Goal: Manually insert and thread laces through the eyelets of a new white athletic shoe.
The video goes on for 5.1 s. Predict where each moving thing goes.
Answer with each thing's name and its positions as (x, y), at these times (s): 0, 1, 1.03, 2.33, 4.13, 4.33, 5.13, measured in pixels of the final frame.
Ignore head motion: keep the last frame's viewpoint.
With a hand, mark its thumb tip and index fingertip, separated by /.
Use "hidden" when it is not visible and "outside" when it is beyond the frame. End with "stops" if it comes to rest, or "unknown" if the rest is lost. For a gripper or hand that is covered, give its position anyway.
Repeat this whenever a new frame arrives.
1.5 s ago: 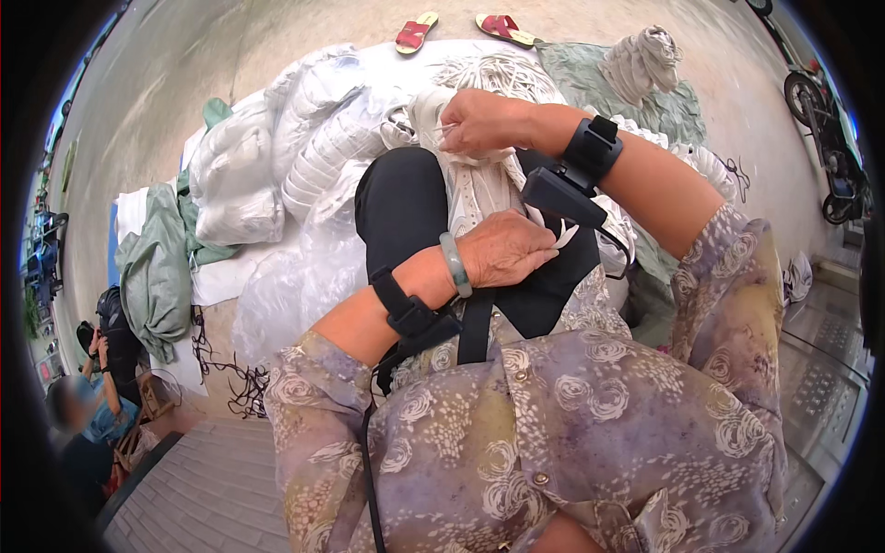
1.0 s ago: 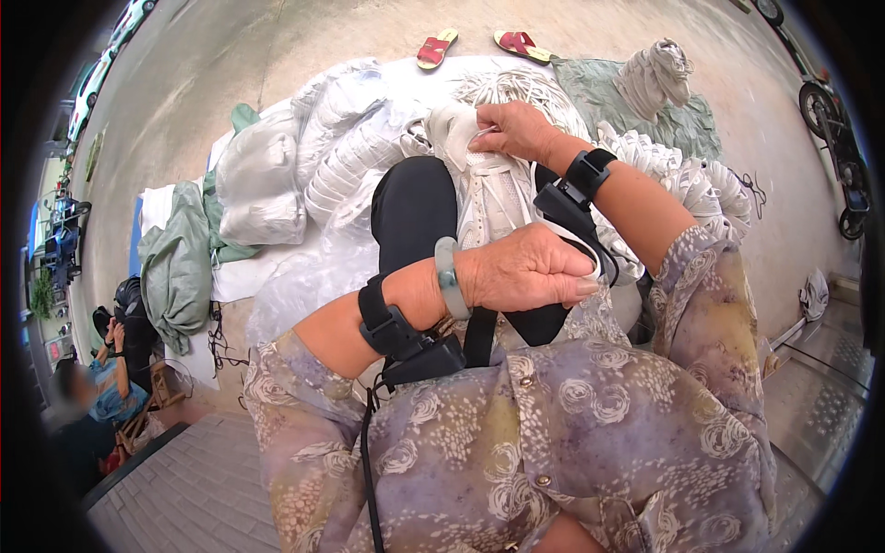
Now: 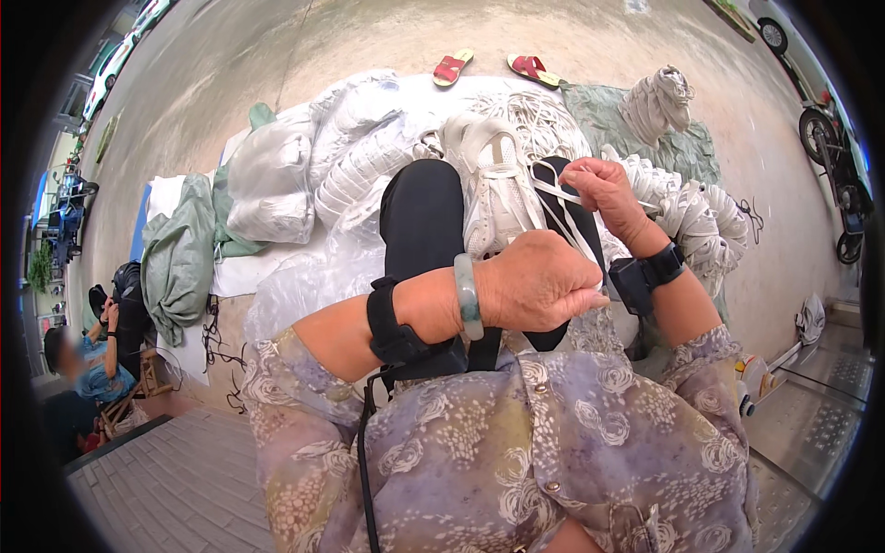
white athletic shoe: (489, 182) (499, 185) (499, 185) (501, 200) (513, 199) (513, 199) (505, 198)
white flat shoelace: (531, 188) (541, 207) (541, 206) (505, 189) (509, 203) (510, 196) (521, 176)
left hand: (600, 303)/(561, 293) (610, 394)/(609, 378) (612, 397)/(611, 381) (461, 227)/(473, 199) (159, 353)/(164, 356) (216, 328)/(217, 342) (504, 205)/(510, 193)
right hand: (570, 175)/(562, 185) (510, 232)/(505, 197) (507, 236)/(500, 205) (548, 219)/(538, 194) unknown

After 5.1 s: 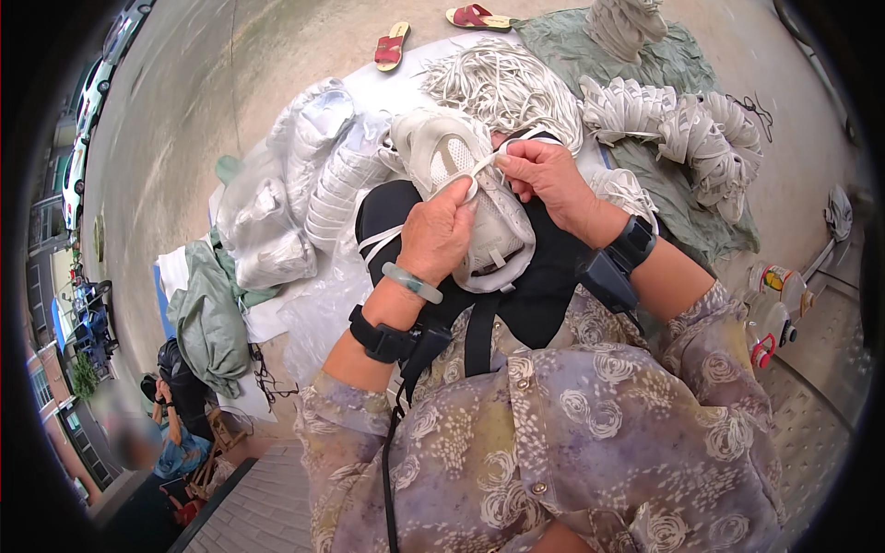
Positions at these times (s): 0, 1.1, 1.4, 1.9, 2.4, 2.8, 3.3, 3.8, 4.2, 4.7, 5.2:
white athletic shoe: (470, 196) (458, 200) (460, 197) (461, 196) (459, 189) (454, 180) (453, 179) (466, 197) (474, 193) (461, 175) (467, 179)
white flat shoelace: (478, 169) (454, 197) (445, 187) (447, 180) (439, 194) (428, 198) (429, 194) (480, 185) (495, 190) (475, 172) (488, 179)
left hand: (469, 208)/(473, 190) (346, 242)/(355, 240) (436, 201)/(440, 195) (436, 188)/(432, 180) (447, 206)/(424, 209) (461, 229)/(443, 195) (438, 224)/(445, 190) (452, 229)/(445, 199) (461, 221)/(457, 195) (484, 193)/(476, 196) (480, 207)/(470, 215)
right hand: (499, 157)/(498, 164) (495, 214)/(475, 210) (486, 205)/(464, 197) (485, 201)/(461, 186) (483, 207)/(463, 192) (468, 209)/(467, 206) (456, 207)/(456, 203) (667, 215)/(672, 217) (629, 211)/(637, 192) (505, 202)/(504, 185) (512, 194)/(492, 169)

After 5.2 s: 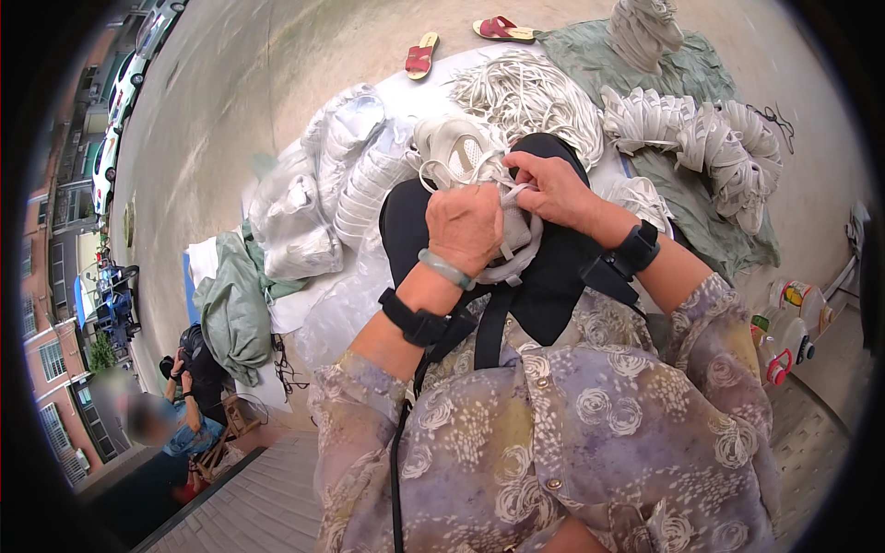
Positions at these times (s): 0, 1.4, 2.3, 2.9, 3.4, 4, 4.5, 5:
white athletic shoe: (481, 177) (477, 197) stops
white flat shoelace: (501, 177) (478, 181) (474, 190) (480, 188) (485, 186) (494, 187) (502, 190) (495, 186)
left hand: (491, 202)/(482, 210) (415, 187)/(409, 161) (430, 209)/(420, 223) (440, 208)/(415, 234) (443, 210)/(421, 228) (456, 203)/(445, 204) (460, 202)/(459, 193) (465, 199)/(463, 190)
right hand: (524, 192)/(505, 169) (522, 155)/(516, 149) (501, 181)/(522, 191) (513, 174)/(526, 173) (557, 234)/(559, 221) (672, 209)/(675, 206) (693, 232)/(694, 227) (549, 196)/(543, 175)

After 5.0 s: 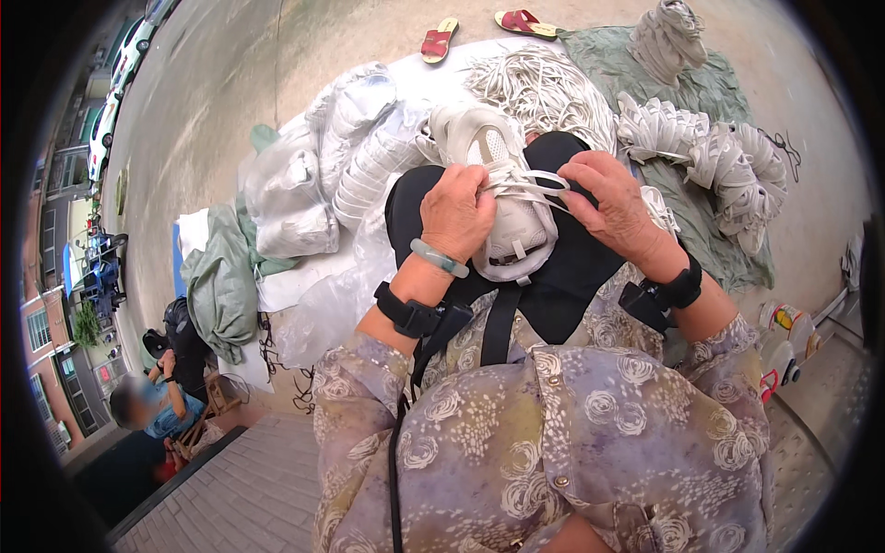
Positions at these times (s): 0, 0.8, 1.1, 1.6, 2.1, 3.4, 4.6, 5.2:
white flat shoelace: (517, 182) (521, 182) (513, 180) (514, 181) (511, 183) (493, 182) (494, 197) (493, 200)
left hand: (483, 192)/(482, 183) (501, 182)/(499, 168) (483, 194)/(482, 184) (481, 208)/(480, 200) (488, 208)/(480, 193) (486, 210)/(474, 216) (403, 292)/(391, 309) (387, 333)/(378, 345)
right hand: (572, 199)/(569, 177) (544, 202)/(544, 158) (546, 205)/(546, 164) (550, 199)/(549, 166) (574, 213)/(582, 189) (513, 178)/(532, 182) (516, 178)/(526, 177) (515, 184)/(523, 175)

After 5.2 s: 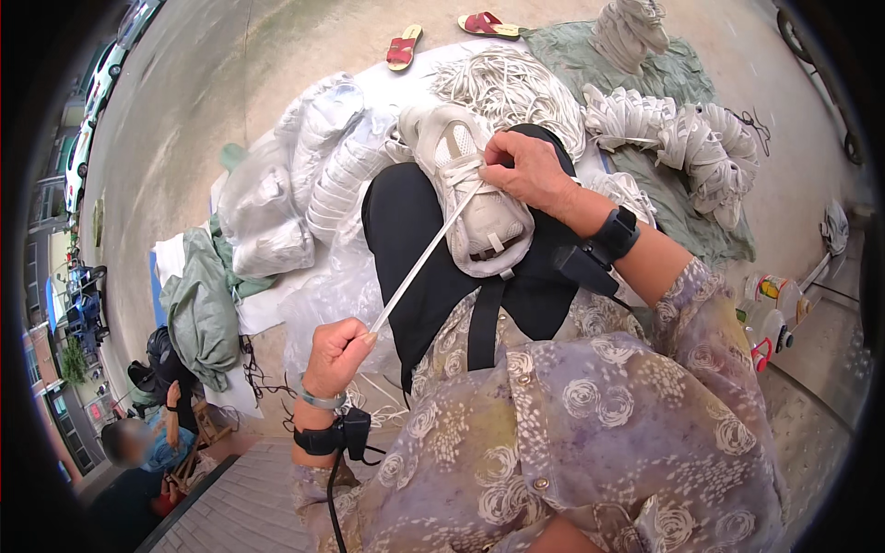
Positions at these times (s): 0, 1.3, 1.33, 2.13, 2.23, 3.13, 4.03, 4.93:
left hand: (370, 336)/(362, 349) (320, 301)/(320, 313) (321, 300)/(321, 310) (205, 382)/(204, 381) (192, 391)/(191, 389) (465, 241)/(439, 239) (278, 180)/(302, 177) (412, 211)/(430, 213)
right hand: (488, 174)/(496, 164) (495, 191)/(507, 190) (498, 191)/(509, 190) (775, 176)/(775, 167) (802, 188)/(803, 177) (513, 197)/(508, 205) (500, 124)/(491, 119) (499, 172)/(499, 167)

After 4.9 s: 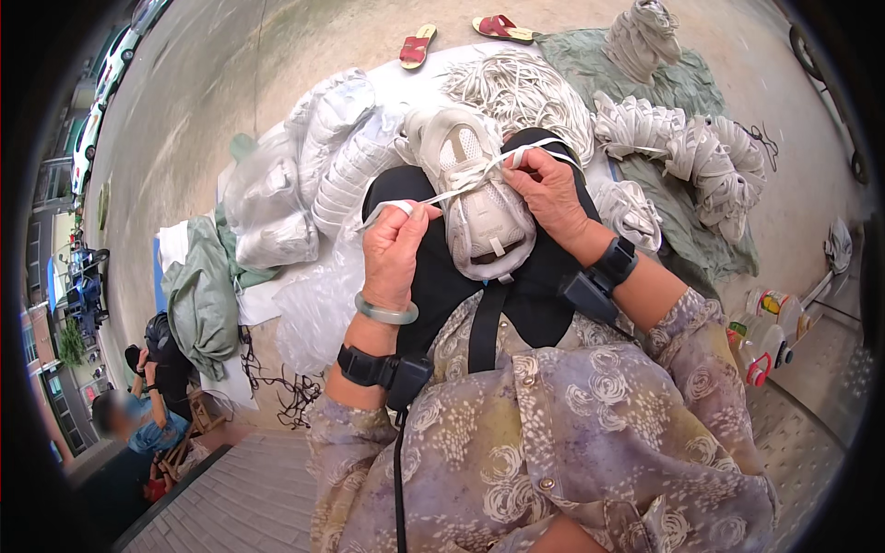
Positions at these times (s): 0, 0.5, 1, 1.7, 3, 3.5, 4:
white athletic shoe: (476, 194) (476, 194) (476, 194) (467, 191) (462, 179) (473, 189) (475, 192)
white flat shoelace: (473, 178) (470, 178) (471, 175) (465, 180) (416, 198) (497, 173) (498, 183)
left hand: (417, 208)/(434, 210) (429, 189)/(425, 198) (442, 187)/(433, 189) (472, 221)/(431, 208) (450, 218)/(448, 191) (457, 224)/(452, 200) (450, 189)/(457, 172)
right hand: (505, 173)/(505, 169) (504, 178)/(516, 177) (515, 188)/(525, 186) (500, 198)/(500, 192) (472, 199)/(472, 199) (684, 243)/(688, 243) (522, 218)/(520, 193)

